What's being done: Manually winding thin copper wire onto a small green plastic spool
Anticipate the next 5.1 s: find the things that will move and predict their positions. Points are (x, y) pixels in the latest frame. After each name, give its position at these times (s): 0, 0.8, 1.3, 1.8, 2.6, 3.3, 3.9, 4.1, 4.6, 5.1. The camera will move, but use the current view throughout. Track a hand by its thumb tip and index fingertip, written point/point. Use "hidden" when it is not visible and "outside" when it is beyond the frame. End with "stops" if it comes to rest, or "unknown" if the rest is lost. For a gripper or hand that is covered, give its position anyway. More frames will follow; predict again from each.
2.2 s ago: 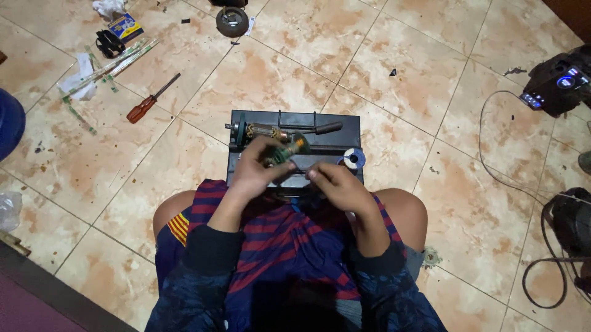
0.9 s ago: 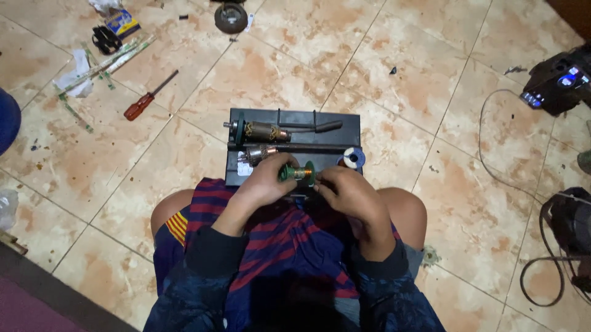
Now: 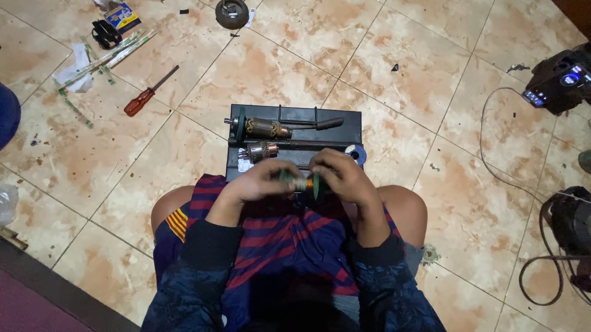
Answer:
green plastic spool with copper wire: (303, 184) (300, 175) (303, 185) (295, 157) (299, 166) (299, 189) (304, 152) (308, 157) (298, 169) (294, 147)
left hand: (297, 193)/(302, 181) (294, 184)/(300, 170) (296, 191)/(300, 182) (292, 167)/(299, 157) (294, 173)/(300, 160) (292, 195)/(296, 186) (307, 165)/(300, 151) (312, 181)/(304, 160) (304, 180)/(304, 151) (280, 148)/(282, 137)
right hand: (315, 168)/(311, 169) (320, 163)/(314, 166) (320, 174)/(319, 176) (313, 169)/(310, 171) (317, 168)/(314, 173) (316, 174)/(315, 179) (314, 153)/(312, 148) (309, 157)/(312, 151) (303, 178)/(305, 166) (303, 182)/(299, 179)

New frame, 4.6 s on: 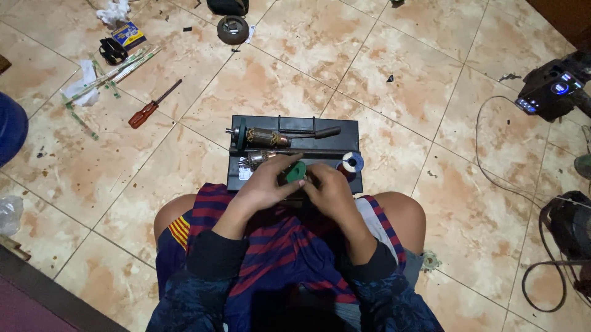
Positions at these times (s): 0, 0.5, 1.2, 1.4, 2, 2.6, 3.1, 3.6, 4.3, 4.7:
green plastic spool with copper wire: (296, 174) (293, 154) (299, 173) (301, 183) (297, 167) (298, 168) (300, 180) (296, 161) (302, 195) (306, 193)
left hand: (302, 185)/(303, 157) (279, 154)/(281, 144) (286, 172)/(290, 159) (298, 189)/(293, 168) (286, 178)/(283, 156) (286, 174)/(287, 156) (286, 181)/(286, 161) (291, 183)/(284, 156) (293, 203)/(296, 178) (293, 199)/(297, 175)
right hand: (302, 184)/(304, 172) (302, 187)/(297, 184) (318, 191)/(316, 194) (320, 179)/(319, 181) (315, 189)/(312, 193) (316, 188)/(315, 198) (319, 187)/(312, 187) (318, 184)/(313, 183) (323, 180)/(319, 181) (322, 182)/(319, 182)

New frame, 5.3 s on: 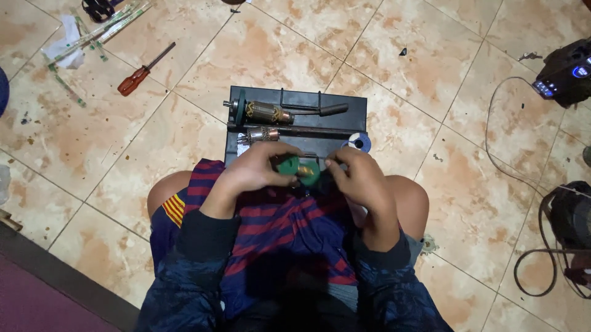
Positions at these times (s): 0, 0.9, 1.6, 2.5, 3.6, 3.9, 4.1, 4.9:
green plastic spool with copper wire: (299, 170) (300, 165) (303, 150) (306, 163) (312, 152) (311, 168) (310, 187) (311, 170)
left hand: (293, 184)/(300, 157) (292, 181)/(296, 152) (290, 164)/(291, 136) (295, 175)/(299, 151) (292, 143)/(308, 156) (308, 168)/(306, 139) (302, 184)/(308, 158) (292, 174)/(303, 145)
right hand: (329, 165)/(328, 165) (325, 167)/(324, 163) (325, 162)/(326, 149) (322, 171)/(325, 152) (331, 155)/(321, 139) (307, 171)/(311, 162) (307, 178)/(309, 176) (323, 153)/(316, 155)

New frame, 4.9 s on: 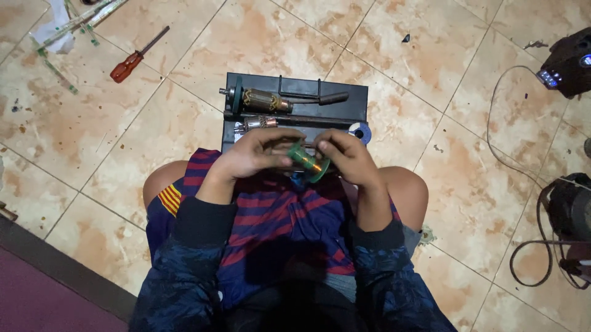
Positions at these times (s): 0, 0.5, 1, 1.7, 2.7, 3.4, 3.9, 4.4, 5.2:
green plastic spool with copper wire: (308, 162) (295, 153) (294, 166) (294, 120) (291, 124) (302, 171) (295, 164) (298, 127) (294, 142)
blue plastic spool: (299, 180) (299, 180) (299, 180) (299, 180) (299, 180) (299, 180) (299, 180) (291, 166) (317, 143)
left hand: (290, 167)/(301, 136) (290, 165)/(290, 137) (286, 174)/(289, 145) (281, 139)/(277, 107) (289, 141)/(282, 108) (286, 169)/(292, 151) (289, 163)/(291, 144) (285, 142)/(281, 114) (292, 148)/(299, 149)
right hand: (321, 145)/(314, 147) (314, 162)/(311, 156) (320, 157)/(315, 151) (314, 154)/(310, 155) (313, 168)/(314, 171) (315, 148)/(311, 146) (313, 156)/(309, 155) (305, 156)/(301, 152) (322, 153)/(326, 133)

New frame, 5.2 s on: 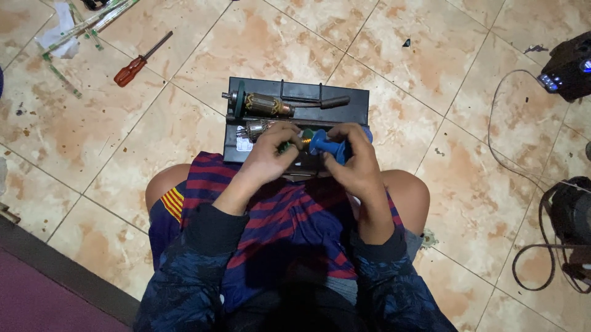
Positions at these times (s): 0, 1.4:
blue plastic spool: (328, 147) (310, 145)
left hand: (295, 150)/(302, 150) (299, 143)/(301, 135)
right hand: (325, 155)/(329, 135) (315, 144)/(318, 133)

